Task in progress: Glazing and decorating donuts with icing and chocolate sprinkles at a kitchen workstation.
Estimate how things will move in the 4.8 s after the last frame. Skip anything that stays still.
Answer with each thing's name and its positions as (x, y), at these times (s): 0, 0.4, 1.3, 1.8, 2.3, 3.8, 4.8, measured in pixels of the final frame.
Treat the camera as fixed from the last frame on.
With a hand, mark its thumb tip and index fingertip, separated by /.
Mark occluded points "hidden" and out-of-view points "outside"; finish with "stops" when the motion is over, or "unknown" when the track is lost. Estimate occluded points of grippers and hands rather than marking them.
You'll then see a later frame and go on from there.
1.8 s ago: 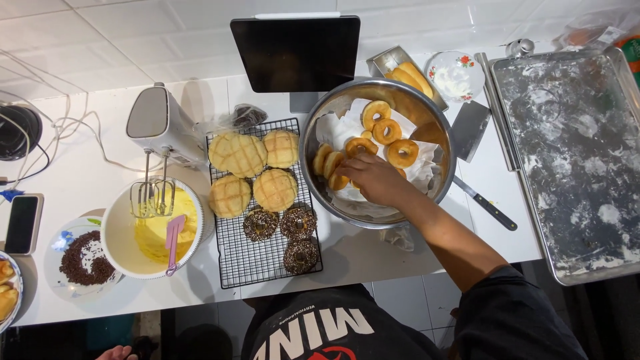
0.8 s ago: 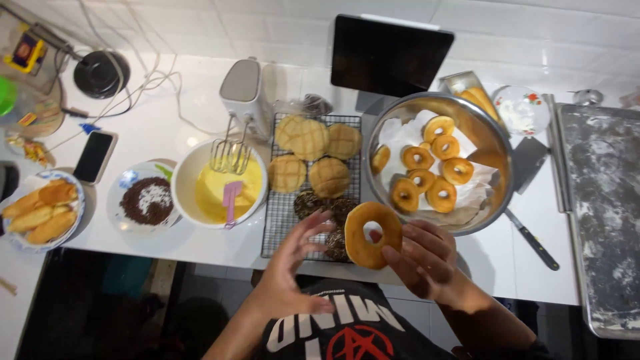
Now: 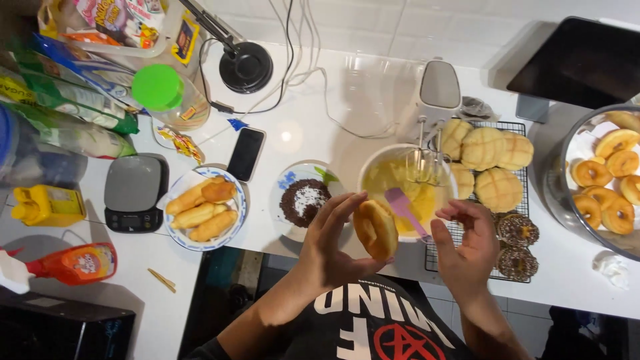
ring donut: (375, 229) (282, 191) (247, 186) (266, 188) (302, 189) (257, 198) (256, 204)
purple silicone spatula: (406, 211) (399, 206) (418, 188) (403, 206) (392, 244) (370, 242) (361, 235)
left hand: (390, 259)/(365, 197) (297, 218)/(269, 164) (255, 207)/(241, 163) (249, 200)/(265, 162) (271, 166)/(332, 170) (239, 247)/(248, 163) (258, 249)/(233, 175)
right hand: (437, 222)/(449, 206) (406, 218)/(413, 220) (419, 211)/(423, 198) (421, 220)/(412, 219) (416, 256)/(419, 241) (386, 255)/(399, 239) (376, 256)/(378, 237)

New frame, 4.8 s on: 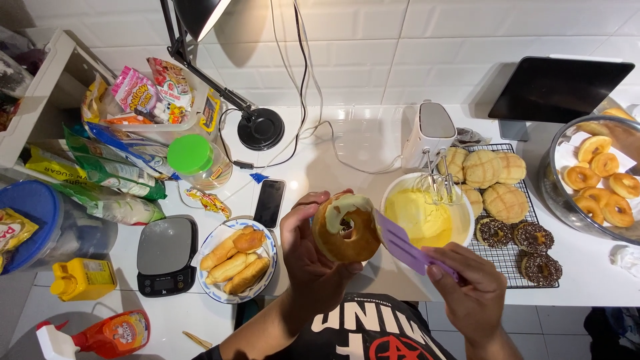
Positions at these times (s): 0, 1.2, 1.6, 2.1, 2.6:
ring donut: (346, 228) (341, 239) (344, 241) (349, 239) (354, 230)
purple silicone spatula: (412, 255) (434, 235) (431, 242) (417, 266) (428, 262)
left hand: (354, 265)/(318, 209) (340, 276)/(308, 235) (364, 269)/(313, 250) (375, 271)/(311, 244) (367, 258)/(331, 204)
right hand: (433, 270)/(432, 252) (457, 255)/(467, 243) (452, 265)/(462, 246) (444, 279)/(449, 257) (456, 279)/(463, 258)

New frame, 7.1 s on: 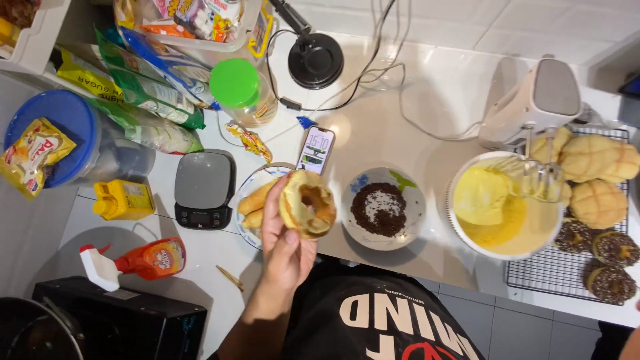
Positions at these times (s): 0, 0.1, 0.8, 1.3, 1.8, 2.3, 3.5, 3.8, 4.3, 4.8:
ring donut: (307, 204) (366, 223) outside outside outside outside outside outside outside outside
purple silicone spatula: hidden outside (599, 334) (596, 331) (639, 332) outside (634, 352) outside outside outside
left hand: (289, 232)/(281, 180) (359, 256)/(341, 192) outside outside/(618, 326) outside outside outside outside outside outside

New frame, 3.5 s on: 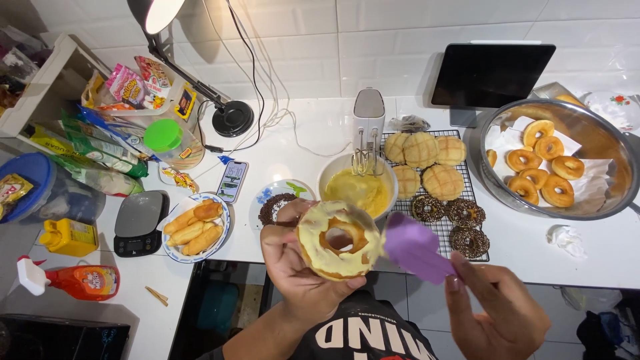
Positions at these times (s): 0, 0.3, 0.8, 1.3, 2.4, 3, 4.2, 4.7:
ring donut: (339, 240) (332, 247) (335, 257) (336, 239) (353, 262) (326, 246) (134, 220) (151, 197)
purple silicone spatula: (425, 257) (435, 257) (427, 266) (417, 275) (436, 241) (432, 236) (377, 197) (377, 197)
left hand: (355, 278)/(299, 234) (367, 281)/(287, 255) (362, 273)/(295, 275) (362, 257)/(298, 257) (352, 293)/(322, 251) (315, 284)/(296, 220) (132, 233)/(112, 220) (147, 208)/(133, 198)
right hand: (456, 276)/(459, 257) (469, 279)/(470, 256) (454, 281)/(455, 257) (442, 279)/(444, 261) (471, 269)/(456, 224) (463, 254)/(456, 221) (314, 244)/(330, 232) (310, 232)/(317, 228)

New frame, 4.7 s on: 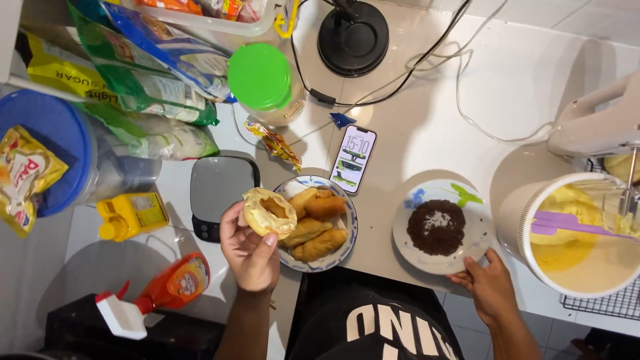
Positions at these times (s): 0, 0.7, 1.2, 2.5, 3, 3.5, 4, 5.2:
ring donut: (270, 212) (269, 194) (264, 191) (276, 213) (280, 218) (282, 218) (388, 234) (445, 225)
floral plate of chocolate sprinkles: (441, 226) (429, 219) (433, 231) stops
left hand: (272, 236)/(241, 207) (270, 215)/(245, 187) (266, 210)/(242, 186) (270, 237)/(252, 197) (263, 238)/(256, 202) (263, 236)/(259, 202) (376, 242)/(375, 211) (449, 234)/(451, 217)
right hand: (464, 256)/(465, 245) (450, 252)/(454, 244) (484, 296)/(482, 300) (479, 314)/(483, 310) (481, 319)/(485, 317) (479, 323)/(483, 321) (495, 334)/(498, 326) (533, 350)/(535, 343)

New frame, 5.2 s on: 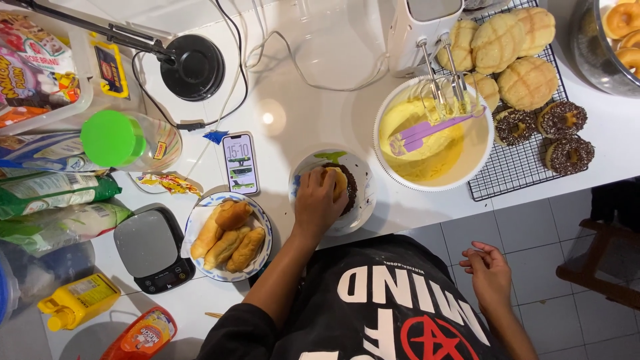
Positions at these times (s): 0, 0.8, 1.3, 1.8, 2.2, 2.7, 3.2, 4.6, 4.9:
ring donut: (334, 183) (343, 195) (340, 185) (332, 185) (334, 200) (314, 212) (285, 213) (305, 190) (310, 195)
left hand: (342, 189)/(334, 174) (353, 205)/(346, 186) (352, 191)/(338, 164) (342, 190)/(329, 166) (342, 205)/(337, 185) (286, 208)/(315, 190) (261, 213)/(281, 194) (285, 189)/(299, 177) (292, 193)/(305, 181)
right hand: (470, 252)/(472, 245) (464, 247)/(465, 239) (464, 243)/(465, 236) (462, 243)/(462, 235) (463, 242)/(463, 235) (437, 233)/(436, 222) (350, 227)/(342, 201) (318, 198)/(315, 192) (319, 189)/(313, 188)

